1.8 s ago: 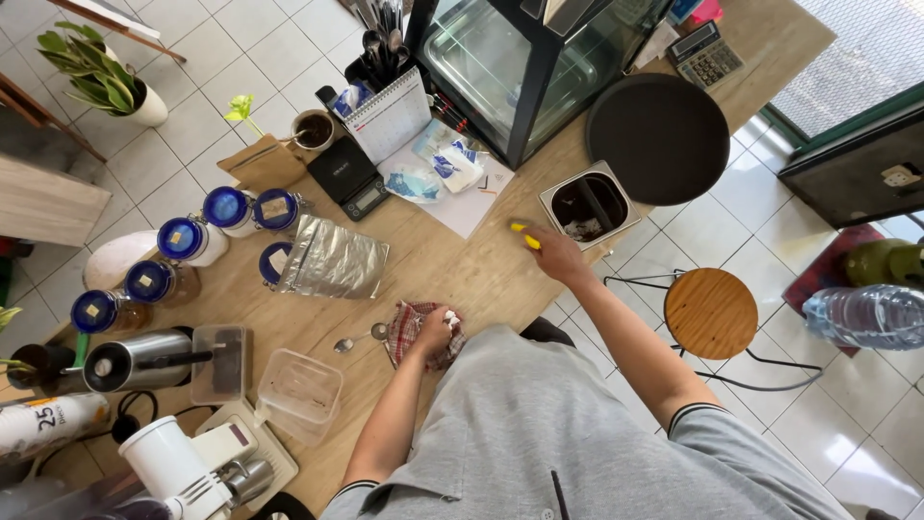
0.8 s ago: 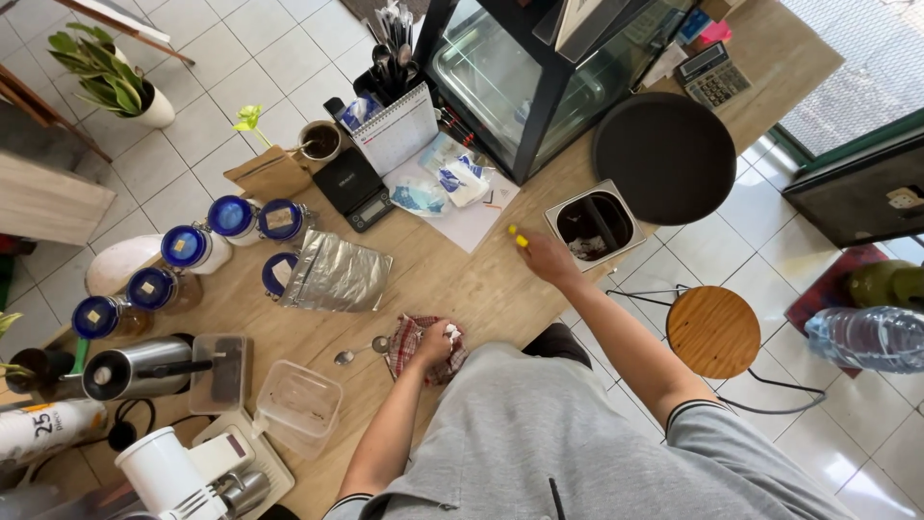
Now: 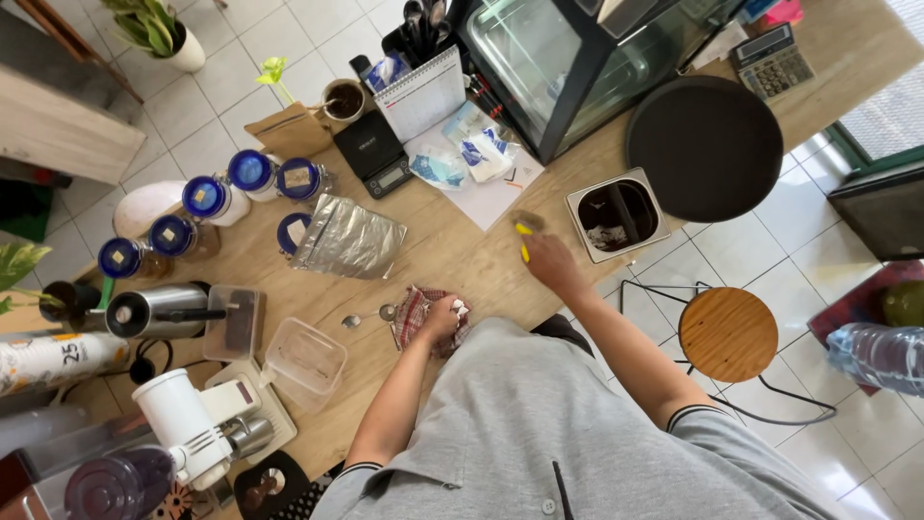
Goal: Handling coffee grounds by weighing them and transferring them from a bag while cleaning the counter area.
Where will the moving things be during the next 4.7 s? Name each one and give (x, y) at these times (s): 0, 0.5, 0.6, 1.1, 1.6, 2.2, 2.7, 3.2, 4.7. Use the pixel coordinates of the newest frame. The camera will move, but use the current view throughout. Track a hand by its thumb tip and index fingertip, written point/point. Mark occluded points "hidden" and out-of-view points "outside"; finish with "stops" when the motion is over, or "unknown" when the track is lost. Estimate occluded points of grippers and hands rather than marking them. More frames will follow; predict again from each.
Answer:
yellow-handled brush: (524, 238) (526, 275) (535, 266) (534, 271) (519, 245) (522, 238) (491, 262) (506, 278) (519, 278)
crumpled white tissue: (461, 311) (459, 309) (459, 308) (461, 310) (462, 311) (463, 318) (461, 317) (457, 322) (510, 352)
left hand: (459, 311)/(472, 311) (459, 312)/(472, 313) (459, 312)/(471, 313) (462, 312)/(471, 311) (463, 316)/(473, 314) (462, 320)/(472, 317) (463, 320)/(467, 317) (454, 325)/(464, 324) (527, 354)/(525, 362)
right hand: (509, 262)/(512, 255) (528, 273)/(526, 264) (531, 278)/(529, 268) (535, 283)/(528, 267) (517, 250)/(518, 241) (518, 244)/(524, 238) (492, 273)/(482, 257) (508, 302)/(501, 282) (568, 338)/(565, 306)

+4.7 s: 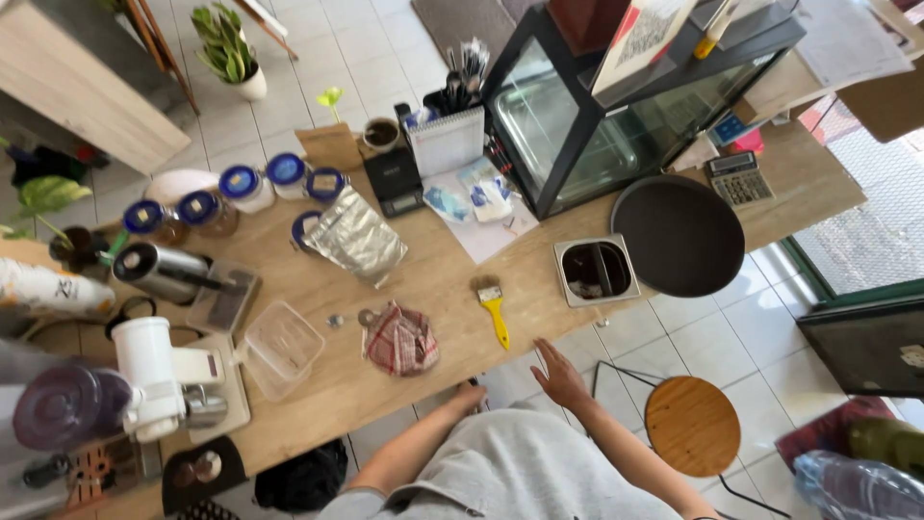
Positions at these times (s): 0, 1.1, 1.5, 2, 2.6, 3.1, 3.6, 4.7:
yellow-handled brush: (492, 306) (492, 306) (492, 306) (492, 306) (492, 306) (492, 296) (506, 271) (632, 257)
square steel knock box: (596, 270) (596, 270) (596, 270) (596, 270) (596, 270) (596, 270) (596, 270) (550, 317)
crumpled white tissue: (475, 384) (494, 380) (516, 406) (577, 475) (514, 426) hidden hidden hidden
wooden cabinet door: hidden (530, 350) (538, 348) (576, 373) (608, 373) stops
left hand: (491, 388)/(487, 397) (492, 369)/(489, 359) (531, 413)/(511, 391) (587, 490)/(590, 484) (516, 406)/(524, 404) (507, 389)/(515, 399) (512, 346)/(511, 358) (526, 342)/(521, 341)
right hand: (530, 370)/(533, 339) (660, 488)/(656, 463) (634, 473)/(635, 457) (600, 442)/(607, 410) (630, 419)/(638, 385) (489, 338)/(495, 299) (514, 284)/(509, 274) (633, 280)/(632, 260)

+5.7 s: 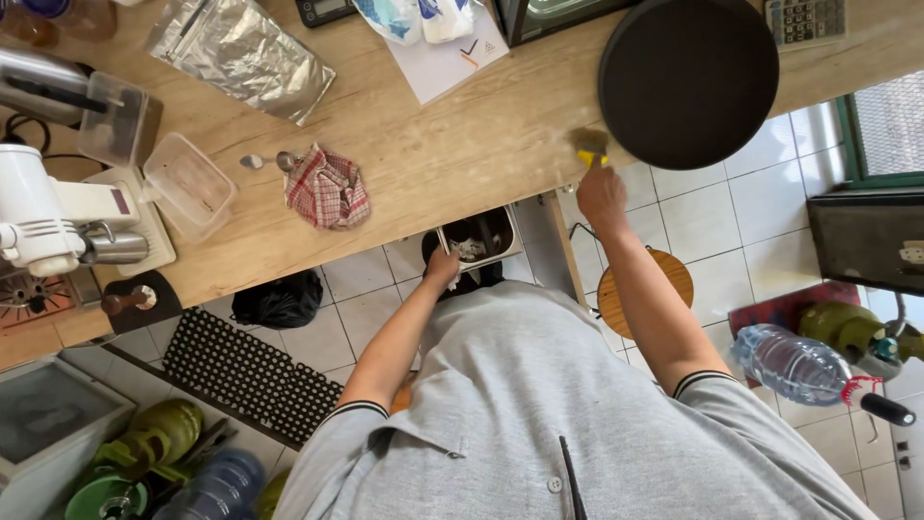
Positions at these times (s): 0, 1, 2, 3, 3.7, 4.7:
yellow-handled brush: (592, 155) (429, 187) (510, 198) (570, 156) (537, 115) (559, 71)
square steel knock box: (479, 235) (472, 243) (484, 230) (519, 223) (541, 113) (564, 61)
crumpled white tissue: hidden hidden hidden hidden (484, 153) (441, 121)
left hand: (460, 252)/(449, 245) (450, 260)/(446, 258) (465, 252)/(462, 251) (491, 245)/(484, 238) (510, 129)/(502, 132) (437, 121)/(450, 112)
right hand: (596, 176)/(600, 158) (447, 198)/(432, 187) (526, 216)/(522, 202) (583, 190)/(587, 164) (553, 138)/(562, 127) (569, 105)/(599, 83)

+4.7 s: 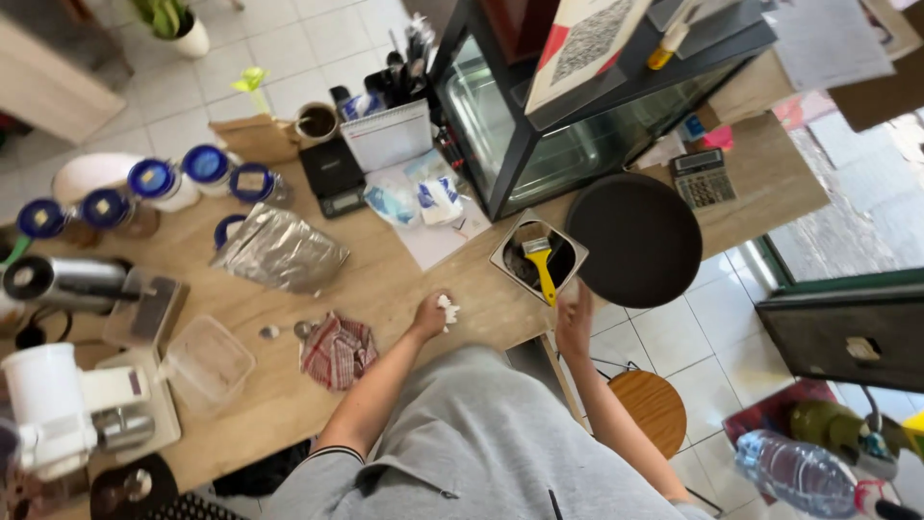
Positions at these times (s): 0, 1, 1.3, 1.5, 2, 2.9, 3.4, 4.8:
red and white checked cloth: (338, 351) (338, 351) (338, 351) (338, 351) (338, 351) (338, 351) (336, 312) (386, 319)
crumpled white tissue: (448, 309) (371, 426) (316, 459) (298, 474) (235, 516) outside (264, 436) hidden
wooden cabinet door: (543, 368) (537, 392) (526, 393) (497, 397) (427, 400) hidden hidden hidden
left hand: (445, 309)/(455, 301) (374, 427)/(368, 401) (311, 457)/(309, 453) (290, 482)/(295, 460) outside/(218, 519) outside (250, 434)/(266, 431) (274, 264)/(252, 293)
right hand: (561, 297)/(580, 279) (559, 433)/(580, 443) (532, 428)/(558, 443) (480, 435)/(503, 430) (426, 411)/(440, 397) (367, 331)/(369, 307) (328, 298)/(322, 280) (361, 345)/(363, 306)

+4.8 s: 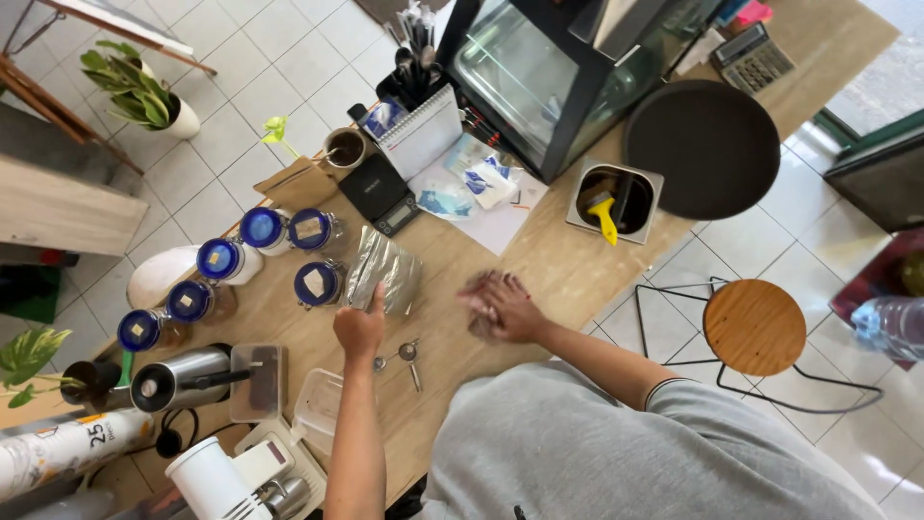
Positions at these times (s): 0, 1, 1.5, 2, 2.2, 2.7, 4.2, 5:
red and white checked cloth: (491, 300) (438, 281) (455, 290) (432, 314) (432, 312) (429, 297) (431, 346) (449, 268)
silver foil coffee bag: (383, 273) (398, 262) (426, 330) (414, 345) (409, 344) (421, 338) (382, 341) (419, 300)
left hand: (389, 280)/(375, 315) (418, 298)/(415, 307) (379, 320)/(396, 314) (354, 332)/(389, 327) (360, 334)/(391, 334) (376, 322)/(408, 330) (361, 335)/(372, 338) (360, 306)/(375, 326)
right hand: (485, 331)/(474, 293) (426, 302)/(431, 287) (459, 294)/(448, 279) (425, 345)/(415, 320) (421, 336)/(404, 322) (425, 322)/(425, 318) (426, 366)/(421, 355) (441, 277)/(438, 264)

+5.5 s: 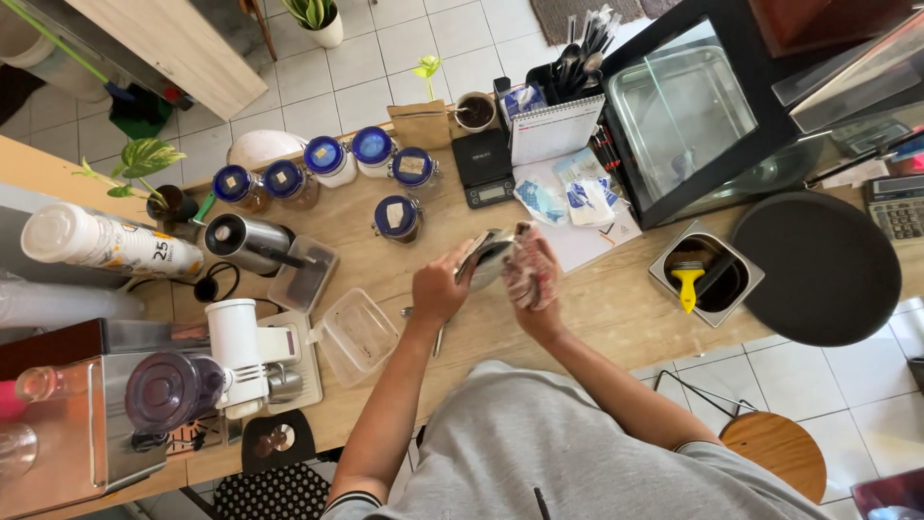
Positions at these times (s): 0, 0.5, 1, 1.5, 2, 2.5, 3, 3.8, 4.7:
red and white checked cloth: (528, 267) (511, 275) (506, 281) (508, 277) (495, 271) (525, 284) stops
silver foil coffee bag: (485, 256) (482, 246) (479, 248) (481, 249) (473, 249) (464, 254) (451, 250) (382, 239) (396, 249)
glass jar with blue lid: (413, 169) (413, 169) (413, 169) (413, 169) (413, 169) (413, 169) (413, 169) (413, 169) (436, 191)
left hand: (479, 258)/(472, 245) (486, 266)/(479, 279) (488, 269)/(480, 279) (493, 271)/(482, 284) (485, 264)/(483, 293) (459, 256)/(451, 265) (443, 249)/(439, 251) (362, 241)/(362, 221) (374, 258)/(386, 265)
right hand: (507, 277)/(534, 241) (493, 284)/(494, 293) (508, 312)/(507, 295) (490, 300)/(488, 313) (490, 285)/(485, 257) (497, 274)/(500, 245) (449, 251)/(449, 250) (423, 194)/(413, 163) (462, 221)/(441, 195)

